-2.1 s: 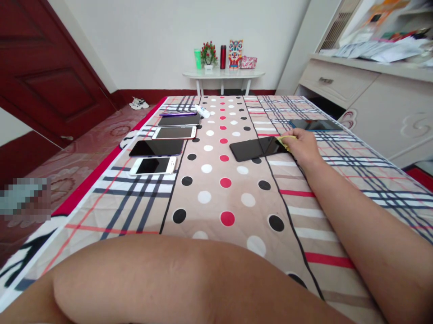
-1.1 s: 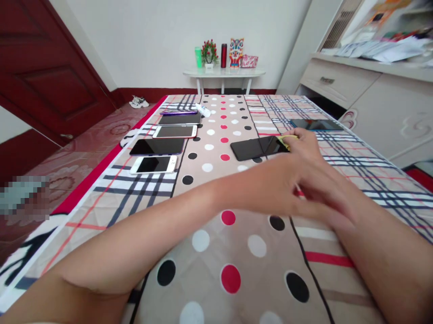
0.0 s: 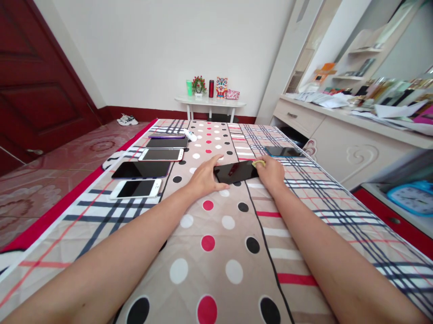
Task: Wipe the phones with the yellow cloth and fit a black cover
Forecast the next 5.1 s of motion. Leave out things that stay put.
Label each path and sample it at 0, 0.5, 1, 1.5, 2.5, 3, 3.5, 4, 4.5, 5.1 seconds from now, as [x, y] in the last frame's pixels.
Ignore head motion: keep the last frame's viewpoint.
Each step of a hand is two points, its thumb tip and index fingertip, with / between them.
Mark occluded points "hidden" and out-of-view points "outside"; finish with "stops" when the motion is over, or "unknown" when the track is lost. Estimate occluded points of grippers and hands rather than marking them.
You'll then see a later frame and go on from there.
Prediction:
yellow cloth: [256, 164] [232, 166] [234, 168] [254, 166] [225, 177] [231, 166] [259, 157] [233, 160] [222, 174] [237, 179]
left hand: [227, 188]/[223, 156] [230, 191]/[226, 151] [230, 191]/[223, 152] [227, 191]/[221, 155] [224, 189]/[221, 155] [229, 191]/[225, 148] [230, 190]/[228, 147] [229, 186]/[224, 143] [227, 183]/[221, 141] [226, 190]/[225, 153]
right hand: [259, 164]/[255, 163] [232, 165]/[227, 164] [236, 168]/[231, 168] [254, 167]/[252, 167] [230, 177]/[224, 175] [232, 166]/[228, 165] [261, 159]/[257, 158] [234, 162]/[229, 159] [223, 174]/[216, 173] [238, 181]/[231, 185]

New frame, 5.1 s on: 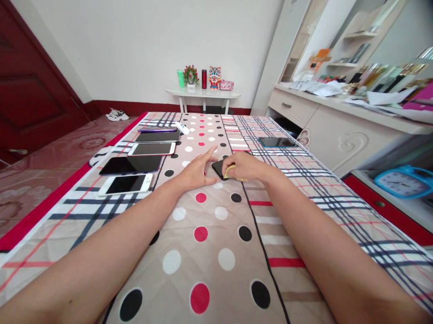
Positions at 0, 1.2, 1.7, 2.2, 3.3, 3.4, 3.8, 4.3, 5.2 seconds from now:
black phone with white sticker on back: [229, 167] [233, 160] [229, 155] [224, 154] [223, 159] [223, 159] [222, 159] [223, 159] [233, 163]
yellow cloth: [230, 170] [255, 153] [253, 154] [252, 156] [248, 156] [248, 156] [233, 159] [240, 154] [226, 155]
left hand: [219, 182]/[217, 145] [215, 164]/[216, 163] [207, 150]/[206, 159] [205, 154]/[203, 149] [212, 170]/[208, 146] [212, 171]/[207, 145] [212, 173]/[206, 145] [212, 172]/[205, 144] [221, 177]/[215, 136]
right hand: [231, 173]/[224, 177] [255, 148]/[251, 147] unknown

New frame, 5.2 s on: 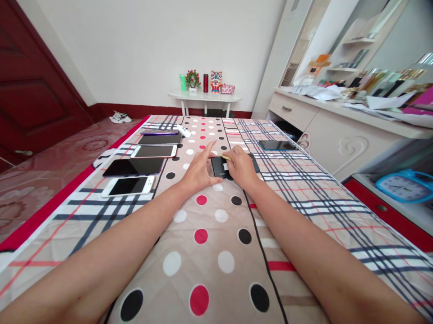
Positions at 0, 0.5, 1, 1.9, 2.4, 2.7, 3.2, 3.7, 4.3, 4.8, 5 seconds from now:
black phone with white sticker on back: [233, 166] [236, 163] [230, 167] [232, 167] [229, 167] [231, 166] [226, 158] [228, 155] [220, 156] stops
yellow cloth: [227, 157] [216, 171] [237, 157] [244, 160] [240, 158] [251, 157] [235, 155] [219, 193] stops
left hand: [221, 180]/[216, 140] [218, 178]/[213, 137] [220, 180]/[211, 137] [220, 182]/[213, 145] [217, 181]/[211, 144] [217, 178]/[211, 146] [216, 160]/[215, 157] [211, 155]/[203, 169] [208, 155]/[207, 166] [215, 170]/[207, 148] [216, 170]/[207, 148]
right hand: [230, 160]/[221, 156] [217, 172]/[209, 174] [242, 159]/[234, 156] [248, 161]/[245, 160] [245, 161]/[237, 158] [254, 159]/[248, 155] [237, 157]/[228, 152] [216, 169]/[220, 176] [238, 158]/[235, 160] [236, 162]/[233, 163] [235, 163]/[233, 163]

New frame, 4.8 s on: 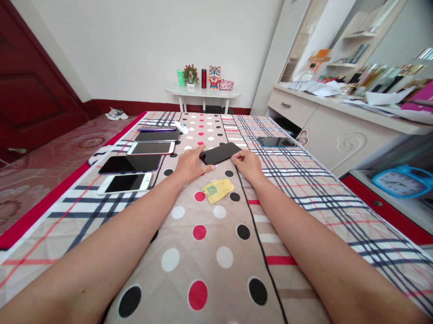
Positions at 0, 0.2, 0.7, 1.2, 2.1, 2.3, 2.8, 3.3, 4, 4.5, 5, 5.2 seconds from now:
black phone with white sticker on back: [221, 153] [220, 154] [223, 154] [282, 142] [285, 150] stops
yellow cloth: [218, 190] [218, 190] [218, 190] [218, 190] [218, 190] [218, 190] [217, 171] [217, 169] [235, 152] [235, 153] [247, 150] [247, 149]
large black phone with purple edge: [131, 164] [131, 164] [131, 164] [131, 164] [131, 164] [131, 164] [131, 164] [157, 167] [193, 172] [205, 182] [224, 168] [224, 168]
left hand: [214, 167]/[205, 145] [214, 167]/[205, 144] [219, 165]/[207, 144] [210, 158]/[207, 143] [211, 160]/[208, 145] [211, 160]/[208, 145] [206, 160]/[206, 153] unknown
right hand: [234, 159]/[231, 159] [234, 159]/[232, 160] [232, 152]/[231, 157] [285, 146]/[287, 146] unknown

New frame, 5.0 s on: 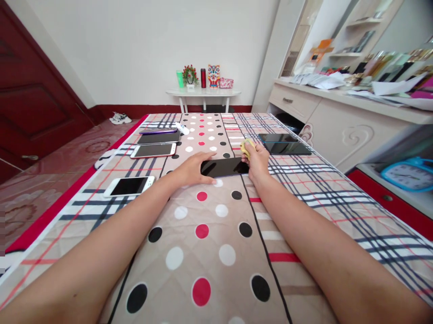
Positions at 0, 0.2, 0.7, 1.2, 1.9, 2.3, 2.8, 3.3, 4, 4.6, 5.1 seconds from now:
yellow cloth: [248, 148] [248, 147] [247, 150] [221, 164] [244, 157] [224, 163] [217, 159] [218, 172] [213, 170] [229, 153] [239, 147]
left hand: [217, 182]/[218, 152] [208, 182]/[207, 155] [211, 182]/[207, 161] [210, 182]/[207, 161] [210, 182]/[205, 162] [209, 181]/[204, 162] [215, 181]/[209, 158] [215, 183]/[208, 163] [213, 181]/[208, 164] [216, 181]/[212, 160] [214, 178]/[214, 155]
right hand: [245, 143]/[246, 147] [246, 143]/[247, 148] [248, 151]/[244, 147] [225, 165]/[222, 165] [244, 160]/[245, 158] [227, 165]/[223, 164] [217, 161]/[211, 157] [217, 176]/[213, 177] [218, 171]/[213, 168] [230, 156]/[226, 154] [242, 148]/[236, 148]

